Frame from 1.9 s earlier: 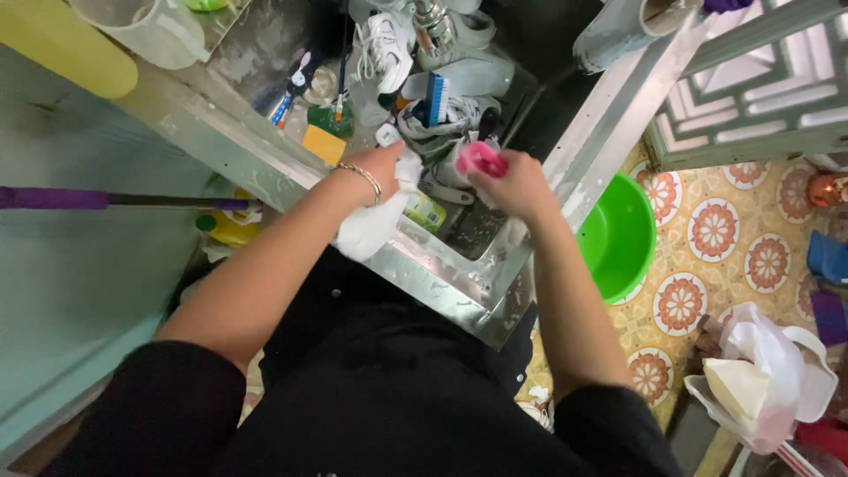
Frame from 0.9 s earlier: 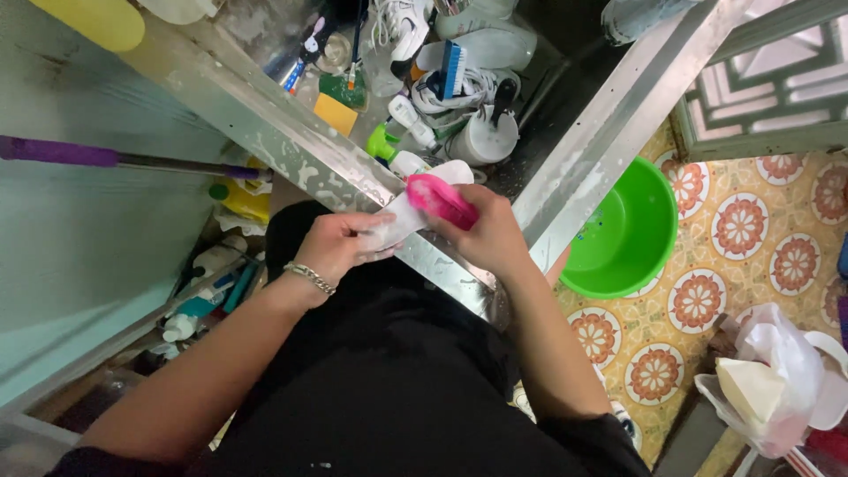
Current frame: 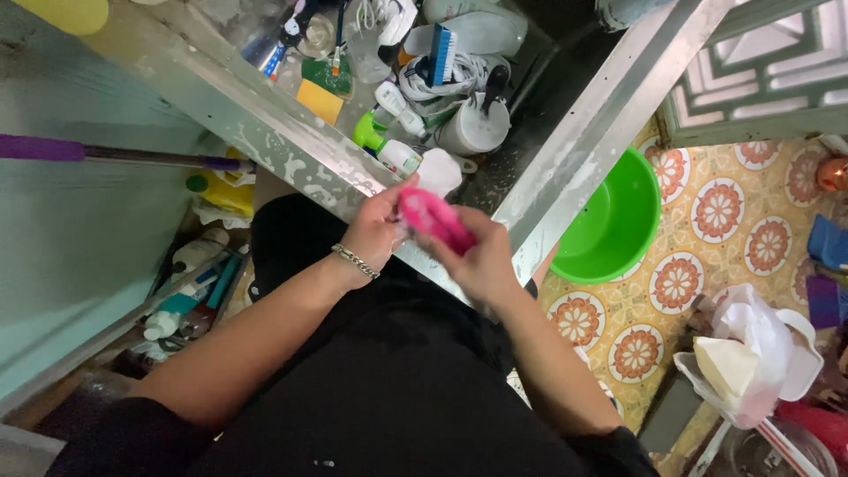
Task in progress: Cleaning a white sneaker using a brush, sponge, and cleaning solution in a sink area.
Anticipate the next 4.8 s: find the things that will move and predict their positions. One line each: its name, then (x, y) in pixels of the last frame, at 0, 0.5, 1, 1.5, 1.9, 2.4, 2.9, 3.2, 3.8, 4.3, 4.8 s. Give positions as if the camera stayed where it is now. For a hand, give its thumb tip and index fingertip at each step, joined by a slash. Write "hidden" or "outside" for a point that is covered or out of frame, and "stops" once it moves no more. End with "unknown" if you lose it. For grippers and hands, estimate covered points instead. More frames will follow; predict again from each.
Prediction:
pink scrub brush: (435, 220) (431, 226) (427, 238) (431, 227) (455, 201) (437, 220) (433, 238) (443, 225) (451, 216) stops
right hand: (422, 235)/(439, 227) (419, 237)/(441, 228) (422, 244)/(440, 237) (422, 243)/(437, 232) (441, 225)/(457, 220) (433, 237)/(445, 227) (422, 248)/(442, 240) (419, 246)/(440, 241) (421, 241)/(439, 239) (428, 236)/(442, 235) (431, 243)/(445, 230)

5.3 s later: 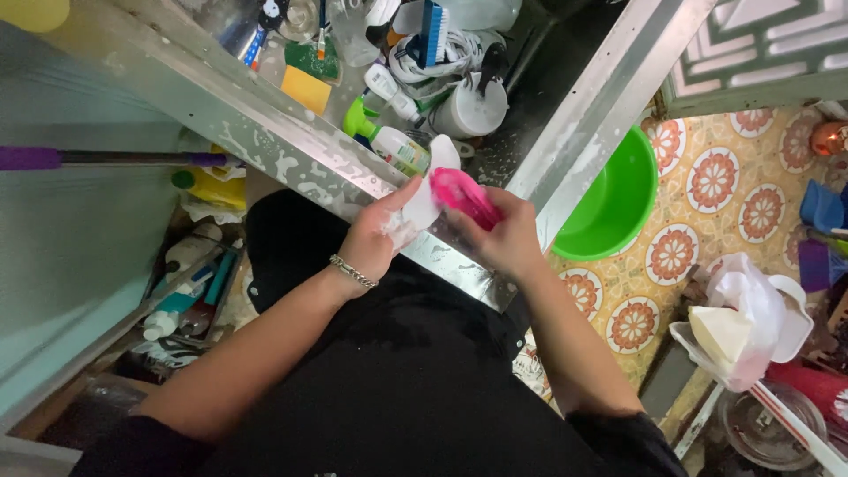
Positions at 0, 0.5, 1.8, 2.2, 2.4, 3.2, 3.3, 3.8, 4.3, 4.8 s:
pink scrub brush: (464, 197) (464, 192) (549, 162) (555, 157) (540, 164) (444, 213) (435, 235) (445, 226) (450, 225) (442, 224)
white insole with dark underside: (423, 192) (428, 188) hidden hidden hidden (366, 82) stops
white insole: (480, 13) (480, 13) outside outside (520, 85) (417, 186) (423, 176) stops
left hand: (411, 224)/(415, 174) (412, 227)/(420, 178) (447, 7)/outside outside (444, 114)/(464, 49) (408, 249)/(405, 203) (415, 245)/(409, 194) (406, 237)/(402, 183) (404, 236)/(402, 180) (411, 234)/(407, 177)
right hand: (438, 227)/(452, 219) (440, 220)/(456, 217) (535, 177)/(544, 154) (538, 171)/(549, 163) (523, 180)/(537, 171) (430, 235)/(447, 220) (424, 258)/(440, 240) (431, 252)/(446, 239) (439, 254)/(453, 242) (430, 255)/(444, 239)

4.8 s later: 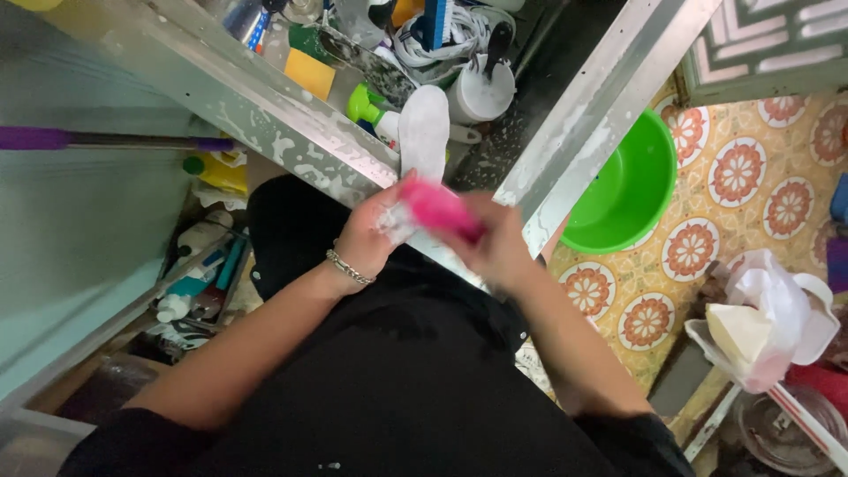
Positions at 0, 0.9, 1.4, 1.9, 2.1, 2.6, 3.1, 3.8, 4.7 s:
pink scrub brush: (441, 211) (459, 199) (457, 189) (482, 97) (490, 67) (414, 197) (412, 196) (444, 162) (423, 202)
white insole: (420, 156) (418, 156) (417, 151) (411, 167) (404, 167) (422, 169) (425, 168) (406, 186) (405, 195)
left hand: (412, 221)/(409, 163) (407, 222)/(408, 165) (413, 221)/(413, 167) (394, 218)/(392, 183) (389, 223)/(385, 178) (385, 206)/(383, 170) (385, 212)/(383, 172) (386, 207)/(387, 174) (374, 242)/(367, 189)
right hand: (429, 242)/(444, 226) (443, 225)/(462, 217) (443, 206)/(460, 203) (461, 96)/(490, 87) (470, 94)/(503, 88) (405, 215)/(427, 203) (405, 215)/(426, 205) (420, 198)/(434, 190) (415, 215)/(436, 207)

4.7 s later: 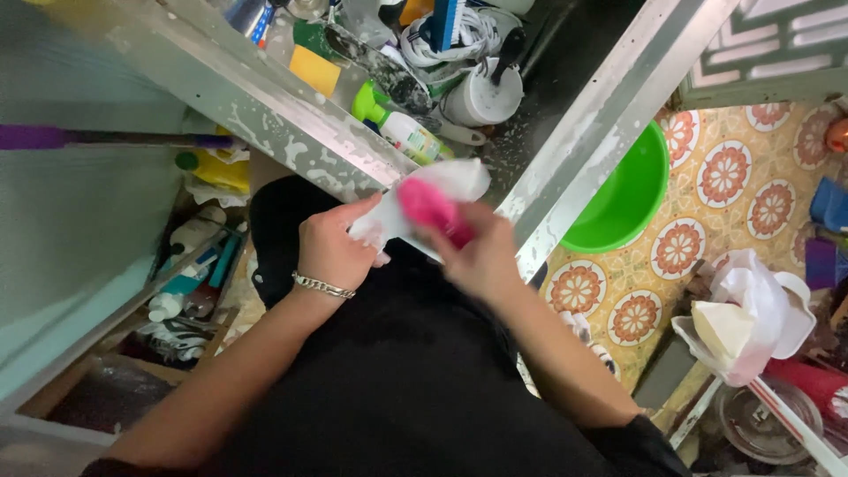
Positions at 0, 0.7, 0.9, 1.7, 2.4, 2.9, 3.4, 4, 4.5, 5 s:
pink scrub brush: (433, 211) (444, 203) (456, 192) (443, 202) (473, 188) (413, 187) (446, 191) (420, 182) (444, 195) (501, 229)
white insole: (413, 203) (407, 198) (401, 203) (403, 201) (408, 209) (396, 215) (399, 211) (395, 211) (402, 212) (406, 211)
left hand: (382, 249)/(375, 195) (417, 218)/(429, 209) (413, 219)/(426, 214) (407, 219)/(427, 221) (406, 220)/(425, 222) (402, 222)/(417, 232) (398, 218)/(412, 231) (395, 215)/(414, 232) (395, 214)/(418, 231) (394, 212)/(421, 229)
right hand: (426, 224)/(447, 216) (429, 212)/(444, 213) (437, 210)/(455, 205) (437, 213)/(454, 213) (457, 211)/(466, 194) (411, 215)/(417, 183) (435, 216)/(442, 188) (413, 209)/(425, 184) (437, 220)/(450, 196) (479, 245)/(495, 223)

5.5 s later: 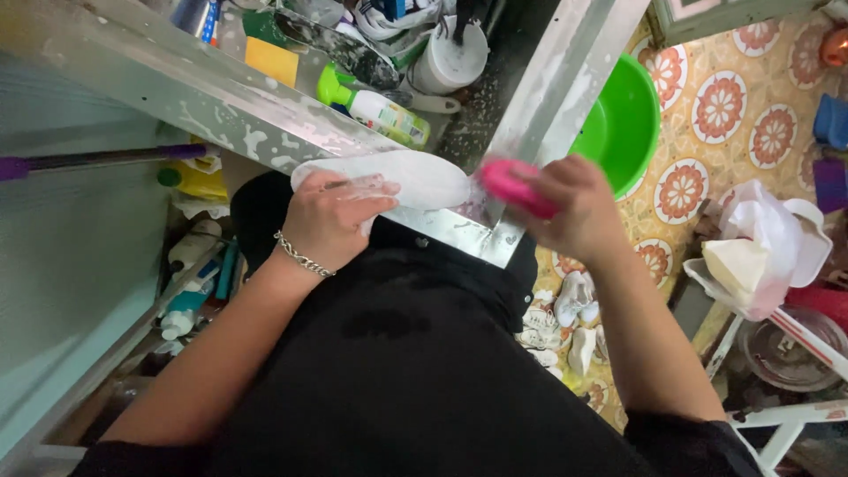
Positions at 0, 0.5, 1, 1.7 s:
pink scrub brush: (518, 187) (558, 163) (547, 158) (446, 172)
white insole: (383, 179) (402, 178) (377, 119) (411, 169)
left hand: (378, 199)/(398, 200) (427, 163)/(442, 138) (352, 133)/(305, 108) (402, 210)/(396, 165)
right hand: (507, 205)/(516, 179) (540, 178)/(561, 160) (527, 181)/(549, 162) (427, 194)/(443, 197)

